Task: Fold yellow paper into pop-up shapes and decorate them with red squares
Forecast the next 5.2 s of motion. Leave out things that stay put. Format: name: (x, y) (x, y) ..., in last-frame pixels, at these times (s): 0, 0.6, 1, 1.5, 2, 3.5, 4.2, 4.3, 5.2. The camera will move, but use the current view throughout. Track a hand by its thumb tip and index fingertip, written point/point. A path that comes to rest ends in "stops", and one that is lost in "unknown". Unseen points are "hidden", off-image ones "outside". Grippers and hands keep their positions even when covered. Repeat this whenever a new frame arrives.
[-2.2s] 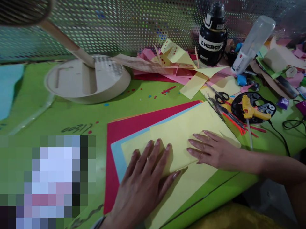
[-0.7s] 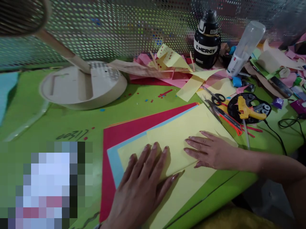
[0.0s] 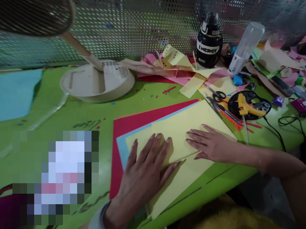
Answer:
folded yellow paper: (178, 134) (178, 140) (181, 142) (182, 144) (183, 146) (185, 140) (172, 137) (169, 138) (168, 137)
stack of colored paper sheets: (167, 153) (167, 153) (167, 153) (167, 153) (167, 153) (167, 153) (169, 149) (167, 151) (173, 144)
left hand: (174, 161)/(172, 138) (195, 177)/(193, 144) (196, 187)/(191, 144) (209, 186)/(194, 141) (183, 166)/(174, 151) (191, 161)/(171, 168) unknown
right hand: (194, 157)/(186, 141) (197, 153)/(186, 137) (210, 155)/(200, 128) (208, 156)/(200, 127) (204, 135)/(208, 130) (210, 139)/(217, 134) (192, 157)/(189, 126) (192, 162)/(187, 127) (229, 116)/(226, 107)

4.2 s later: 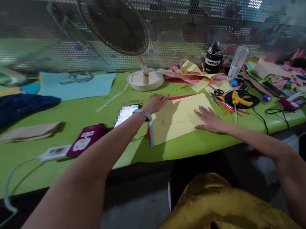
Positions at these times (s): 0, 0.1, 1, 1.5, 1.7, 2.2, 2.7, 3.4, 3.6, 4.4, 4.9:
orange and black utility knife: (224, 105) (224, 105) (224, 105) (219, 99) (225, 97) (221, 113) (222, 115) (222, 116) (222, 116) (215, 110) (215, 114)
right hand: (195, 129)/(194, 111) (194, 133)/(193, 111) (225, 107)/(223, 101) (224, 107)/(224, 101) (229, 104)/(228, 98) (226, 119)/(223, 113) (227, 122)/(223, 116) (227, 123)/(223, 116) (227, 123)/(222, 117) (216, 114)/(212, 110) (220, 117)/(216, 114)

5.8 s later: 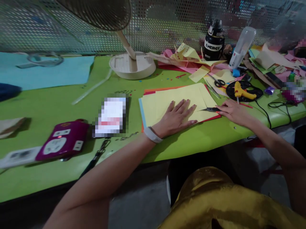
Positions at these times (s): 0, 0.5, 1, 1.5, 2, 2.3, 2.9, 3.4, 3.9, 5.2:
orange and black utility knife: (215, 109) (209, 109) (207, 111) (210, 108) (209, 108) (208, 109) (205, 111) (203, 111) (198, 112) (193, 113)
right hand: (219, 112)/(215, 107) (210, 112)/(207, 108) (209, 114)/(206, 109) (211, 110)/(208, 106) (211, 111)/(208, 107) (207, 111)/(205, 108) (207, 112)/(204, 108) (206, 112)/(202, 109) (203, 114)/(200, 110) (196, 115)/(194, 110)

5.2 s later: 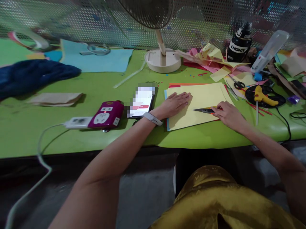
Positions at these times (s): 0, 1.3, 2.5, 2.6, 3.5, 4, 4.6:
orange and black utility knife: (210, 111) (195, 116) (237, 94) stops
left hand: (185, 103)/(191, 97) (186, 103)/(192, 98) (193, 115)/(192, 99) (194, 115)/(192, 100) (198, 115)/(206, 111) (199, 109)/(195, 114) (196, 107)/(192, 112)
right hand: (212, 113)/(210, 109) (202, 116)/(199, 113) (212, 113)/(209, 102) (212, 112)/(208, 103) (219, 109)/(214, 109) (214, 104)/(214, 100) (207, 128)/(202, 110)

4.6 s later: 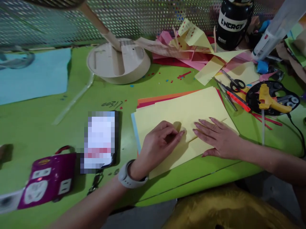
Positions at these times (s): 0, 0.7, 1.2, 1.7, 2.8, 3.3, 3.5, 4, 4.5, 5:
left hand: (183, 132)/(178, 138) (181, 132)/(177, 139) (181, 132)/(177, 138) (181, 132)/(177, 139) (181, 132)/(177, 139) (181, 131)/(177, 138) (180, 131)/(177, 138) (181, 131)/(176, 138) (180, 131)/(177, 135) (178, 137)/(202, 130)
right hand: (201, 157)/(192, 132) (201, 156)/(192, 132) (200, 157)/(191, 132) (200, 156)/(192, 132) (200, 156)/(192, 131) (201, 155)/(193, 131) (201, 155)/(192, 131) (201, 155)/(192, 131) (200, 154)/(192, 131) (202, 152)/(196, 125)

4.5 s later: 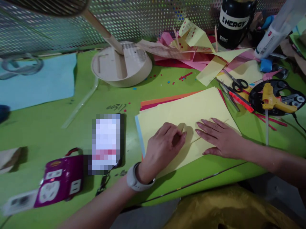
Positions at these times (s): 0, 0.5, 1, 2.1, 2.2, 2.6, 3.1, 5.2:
folded yellow paper: (186, 122) (184, 120) (186, 122) (187, 122) (186, 121) (185, 126) (187, 118) (186, 109)
left hand: (183, 133)/(180, 136) (181, 138)/(205, 131) (179, 137)/(203, 132) (209, 162)/(207, 130) (209, 163)/(207, 131) (208, 163)/(207, 131) (199, 142)/(195, 114) (171, 121)/(166, 109)
right hand: (203, 155)/(195, 132) (204, 153)/(198, 126) unknown

